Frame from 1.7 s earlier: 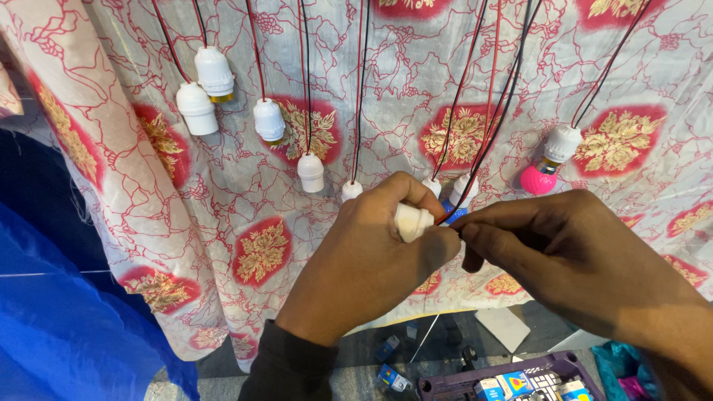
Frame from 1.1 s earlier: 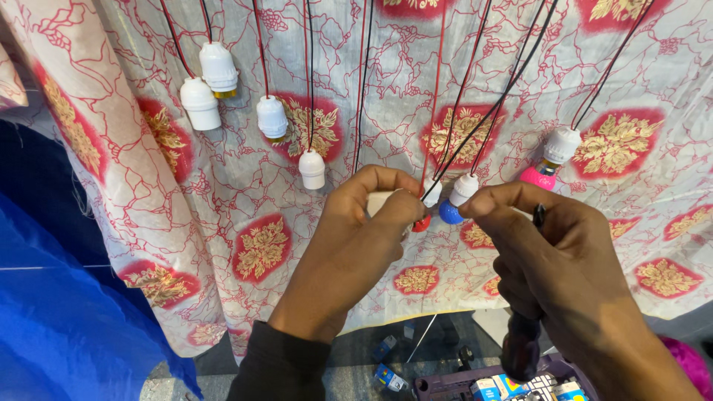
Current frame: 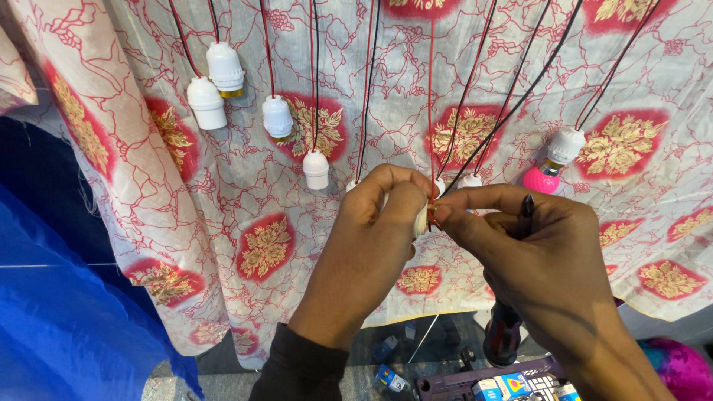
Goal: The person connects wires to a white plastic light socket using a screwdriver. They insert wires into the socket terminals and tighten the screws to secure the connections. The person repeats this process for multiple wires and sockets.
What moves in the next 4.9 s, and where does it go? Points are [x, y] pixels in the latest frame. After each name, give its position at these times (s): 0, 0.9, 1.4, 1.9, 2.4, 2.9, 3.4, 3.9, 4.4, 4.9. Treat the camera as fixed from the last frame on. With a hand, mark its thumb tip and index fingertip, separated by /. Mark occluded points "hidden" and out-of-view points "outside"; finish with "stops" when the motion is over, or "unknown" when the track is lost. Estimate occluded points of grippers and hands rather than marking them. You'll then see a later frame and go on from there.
white plastic light socket: [419, 219] [388, 200] [389, 200] [392, 203] [389, 201] [390, 201] [390, 205] [419, 229] stops
black wire: [517, 106] [516, 100] [514, 98] [513, 100] [515, 100] [520, 98] [518, 98] [504, 101] [501, 103] [497, 103]
red wire: [430, 98] [417, 94] [417, 94] [419, 96] [413, 96] [413, 94] [418, 92] [424, 93] [428, 95] [422, 95]
right hand: [453, 221]/[445, 219] [459, 207]/[446, 212] [451, 214]/[445, 213] [451, 212]/[443, 216] [452, 208]/[446, 219] [455, 211]/[447, 211] [453, 216]/[445, 216] [448, 223]/[450, 216] [455, 228]/[452, 217] [453, 214]/[462, 200]

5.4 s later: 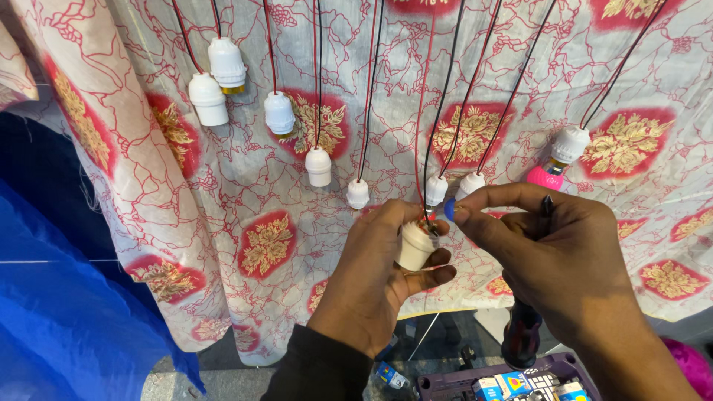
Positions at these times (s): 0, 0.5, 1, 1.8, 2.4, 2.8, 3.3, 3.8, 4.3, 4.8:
white plastic light socket: [414, 246] [414, 252] [412, 247] [409, 253] [402, 249] [412, 236] [417, 245] [423, 269] [438, 282] [405, 247]
screwdriver with black and red handle: [527, 306] [528, 312] [523, 312] [524, 314] [520, 317] [519, 345] [520, 338] [517, 280] [542, 309] [557, 318]
black wire: [441, 107] [449, 108] [425, 111] [419, 113] [415, 114] [403, 114] [415, 116] [444, 126] [456, 133] [373, 115]
red wire: [421, 102] [422, 104] [398, 105] [402, 104] [366, 109] [398, 101] stops
left hand: [414, 206]/[433, 218] [421, 215]/[431, 223] [400, 198]/[415, 208] [392, 196]/[407, 206] [369, 199]/[396, 212] [385, 212]/[421, 214] [403, 222]/[420, 219] [378, 235]/[446, 237] [383, 234]/[454, 286] [404, 205]/[416, 234]
right hand: [472, 224]/[467, 213] [472, 225]/[469, 216] [473, 231]/[470, 225] [473, 232]/[469, 228] [459, 228]/[458, 223] [421, 273]/[428, 264] [479, 228]/[468, 245] [525, 178]/[503, 166] [500, 203]/[478, 189] [517, 196]/[486, 198]

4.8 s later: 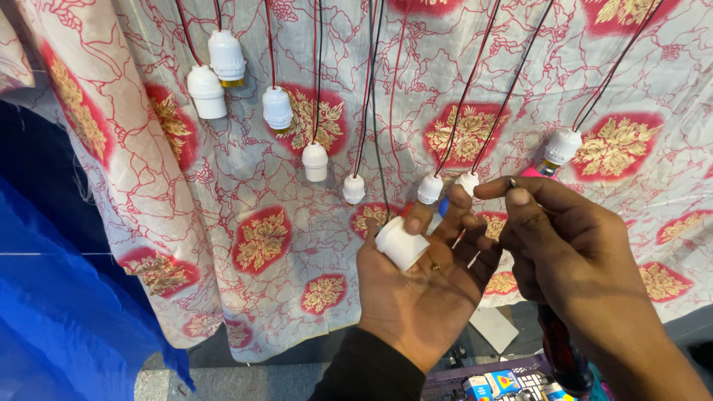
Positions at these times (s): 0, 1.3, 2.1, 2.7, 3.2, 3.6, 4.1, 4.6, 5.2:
white plastic light socket: [402, 243] [414, 252] [412, 250] hidden hidden hidden hidden hidden hidden
screwdriver with black and red handle: [550, 314] [535, 315] [452, 254] [449, 261] [547, 286] [574, 278] [573, 275] [585, 285] [590, 269]
black wire: [373, 111] [454, 121] [447, 123] [444, 126] [438, 130] [430, 132] [452, 127] [443, 116] [418, 109]
left hand: [402, 202]/[414, 230] [350, 189]/[424, 241] [395, 195]/[396, 239] [406, 195]/[400, 246] [418, 213]/[405, 222] [402, 235]/[384, 231] [416, 198]/[390, 240] [428, 206]/[401, 234] [407, 198]/[393, 203]
right hand: [513, 195]/[482, 196] [496, 210]/[470, 201] [469, 274]/[445, 249] [472, 283]/[451, 257] [459, 287]/[445, 266] [464, 295]/[434, 267] [458, 279]/[435, 263] [460, 276]/[442, 261] [442, 270]/[429, 247]

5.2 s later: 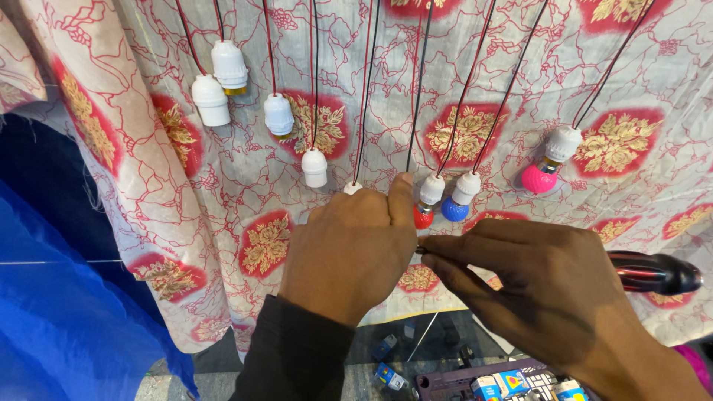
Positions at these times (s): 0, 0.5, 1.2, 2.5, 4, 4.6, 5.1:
white plastic light socket: hidden hidden hidden [440, 238] [471, 239] [468, 241] [463, 239]
screwdriver with black and red handle: [590, 265] [445, 262] [551, 270] [538, 316] [582, 300] [576, 294] [580, 292]
black wire: [417, 106] [442, 105] [421, 108] [398, 94] [437, 87] [437, 80] [428, 84]
left hand: [406, 195]/[394, 200] [434, 201]/[398, 239] [426, 206]/[408, 231] [422, 200]/[423, 211] [457, 203]/[461, 207] [459, 188]/[473, 228] [447, 181]/[468, 225]
right hand: [442, 267]/[429, 244] [455, 262]/[436, 258] [472, 272]/[455, 261] [468, 238]/[471, 234] [510, 226]/[507, 219] [499, 221]/[500, 217] [497, 232]/[500, 226]

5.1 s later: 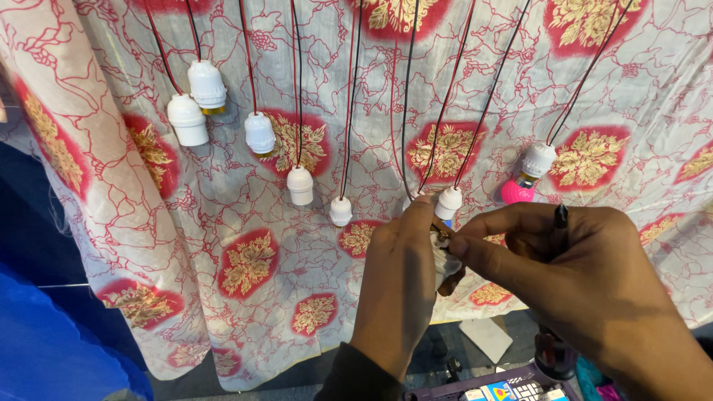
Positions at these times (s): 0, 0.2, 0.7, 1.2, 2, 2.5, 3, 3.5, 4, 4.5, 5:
screwdriver with black and red handle: [557, 306] [555, 305] [549, 307] [553, 307] [547, 308] [547, 310] [547, 312] [552, 314] [553, 312] [551, 323] [547, 324]
black wire: [404, 111] [404, 112] [417, 118] [416, 125] [415, 123] [410, 128] stops
left hand: [427, 203]/[449, 244] [424, 203]/[446, 241] [423, 207]/[450, 242] [424, 206]/[452, 254] [422, 204]/[455, 250] [416, 210]/[452, 234] [419, 205]/[456, 245] [416, 209]/[438, 262] [416, 211]/[448, 255] [419, 212]/[438, 250] [417, 207]/[444, 263]
right hand: [477, 250]/[479, 244] [472, 250]/[465, 235] [481, 244]/[476, 236] [473, 247]/[472, 240] [479, 254]/[469, 232] [475, 253]/[470, 238] [472, 250]/[467, 238] [473, 252]/[476, 249] [478, 258]/[472, 241] [470, 253]/[471, 249] [474, 253]/[479, 249]

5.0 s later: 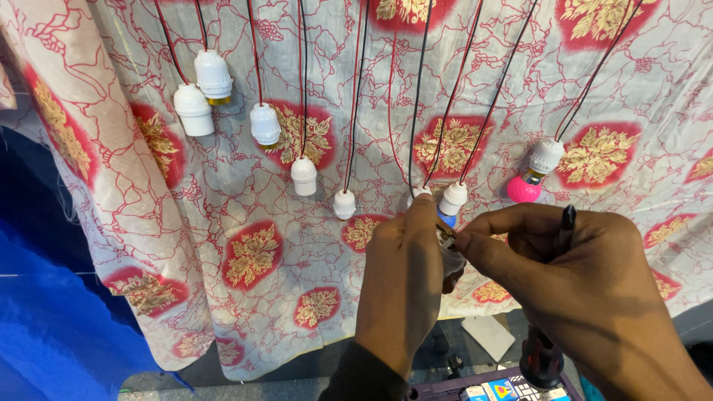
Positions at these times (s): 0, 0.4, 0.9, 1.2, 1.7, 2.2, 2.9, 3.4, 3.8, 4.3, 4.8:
white plastic light socket: [449, 257] [435, 254] [410, 273] [378, 283] [372, 273] [376, 263] [370, 268] [341, 267] [364, 273] [339, 250] [347, 252]
screwdriver with black and red handle: [549, 317] [554, 316] [548, 320] [540, 326] [507, 341] [465, 275] [512, 318] [522, 337] [521, 322] [458, 313] [478, 230]
black wire: [414, 111] [407, 112] [436, 128] [387, 107] stops
left hand: [419, 198]/[446, 254] [416, 194]/[450, 244] [371, 213]/[427, 263] [354, 240]/[387, 274] [356, 255]/[379, 258] [368, 235]/[385, 247] [335, 235]/[384, 262] [321, 235]/[350, 254] [330, 244]/[379, 264] [342, 223]/[347, 239] [321, 217]/[358, 251]
right hand: [477, 245]/[482, 241] [496, 243]/[493, 236] [489, 247]/[491, 244] [478, 246]/[477, 247] [431, 293]/[427, 277] [408, 311]/[406, 294] [499, 224]/[481, 226] [486, 225]/[470, 198] [520, 220]/[489, 247] [432, 228]/[409, 228] [417, 160]/[423, 162]

